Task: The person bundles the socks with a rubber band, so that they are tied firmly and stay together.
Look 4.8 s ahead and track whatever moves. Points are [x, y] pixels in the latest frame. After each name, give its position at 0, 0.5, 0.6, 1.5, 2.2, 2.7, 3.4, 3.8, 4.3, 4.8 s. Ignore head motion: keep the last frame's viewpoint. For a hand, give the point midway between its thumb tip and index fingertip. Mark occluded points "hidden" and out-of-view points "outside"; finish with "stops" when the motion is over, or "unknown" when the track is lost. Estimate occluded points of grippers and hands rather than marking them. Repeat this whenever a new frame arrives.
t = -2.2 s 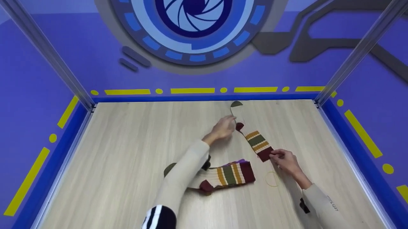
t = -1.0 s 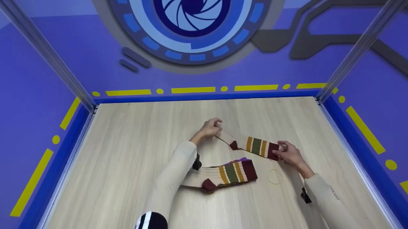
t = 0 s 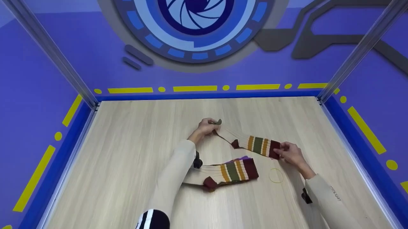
cream striped sock: [244, 141] [246, 142] [246, 143] [237, 143] [231, 146] [224, 152] [215, 173] [215, 172] [215, 172] [212, 167]
left hand: [221, 128] [221, 125] [221, 127] [209, 135] [196, 138] [186, 143] [175, 166] [176, 166] [184, 168] [181, 163]
right hand: [278, 152] [280, 147] [281, 146] [275, 140] [271, 143] [266, 149] [255, 169] [255, 168] [252, 163] [243, 159]

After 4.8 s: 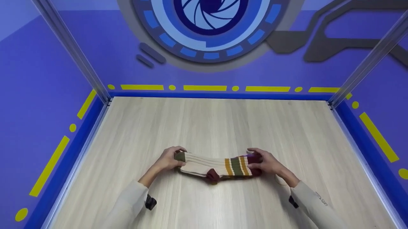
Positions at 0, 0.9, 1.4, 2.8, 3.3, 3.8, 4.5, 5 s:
yellow rubber band: [282, 178] [282, 178] [282, 178] [282, 178] [281, 177] [275, 172] [275, 160] [266, 159]
left hand: [188, 160] [207, 149] [232, 157] [235, 163] stops
right hand: [250, 159] [249, 163] [246, 158] [281, 173] [281, 171] [277, 168] [274, 156] [259, 155]

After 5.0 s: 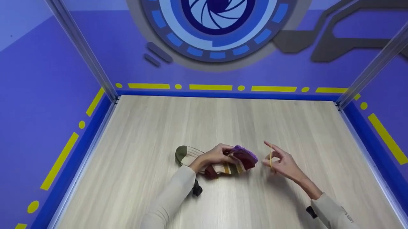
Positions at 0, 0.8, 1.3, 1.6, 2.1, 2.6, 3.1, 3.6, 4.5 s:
yellow rubber band: [271, 158] [252, 153] [254, 157] [248, 155] [238, 159] [240, 158] [239, 156] [236, 158] [235, 159]
left hand: [241, 162] [242, 162] [242, 162] [242, 162] [239, 162] [241, 161] [239, 161] [236, 155] [237, 156]
right hand: [265, 154] [249, 157] [253, 159] [248, 157] [238, 158] [240, 157] [240, 158] [242, 162] [241, 158]

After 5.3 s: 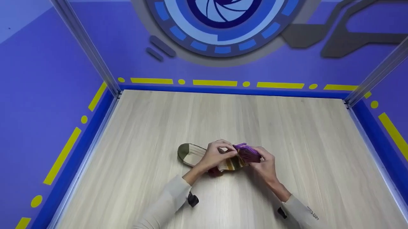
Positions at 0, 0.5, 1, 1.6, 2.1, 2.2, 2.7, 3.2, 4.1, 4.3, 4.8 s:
cream striped sock: [224, 165] [225, 166] [224, 164] [224, 164] [228, 165] [227, 165] [227, 158] [226, 157] [226, 158] [230, 159] [227, 160]
yellow rubber band: [239, 156] [240, 155] [240, 155] [238, 157] [243, 155] [244, 156] [247, 155] [249, 157] [249, 157] [249, 157] [245, 154]
left hand: [238, 153] [242, 154] [241, 151] [233, 153] [240, 156] [241, 155] [225, 157] [191, 153] [212, 148] [233, 155] [254, 157]
right hand: [249, 156] [249, 156] [252, 158] [257, 156] [256, 152] [256, 151] [263, 150] [267, 154] [257, 150] [255, 151] [254, 154]

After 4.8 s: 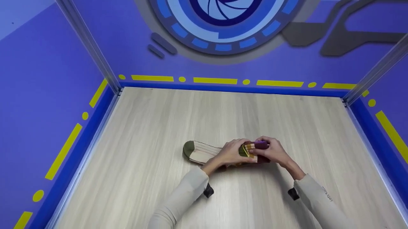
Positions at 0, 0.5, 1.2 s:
left hand: [254, 153] [246, 159] [204, 151]
right hand: [254, 151] [256, 150] [268, 150]

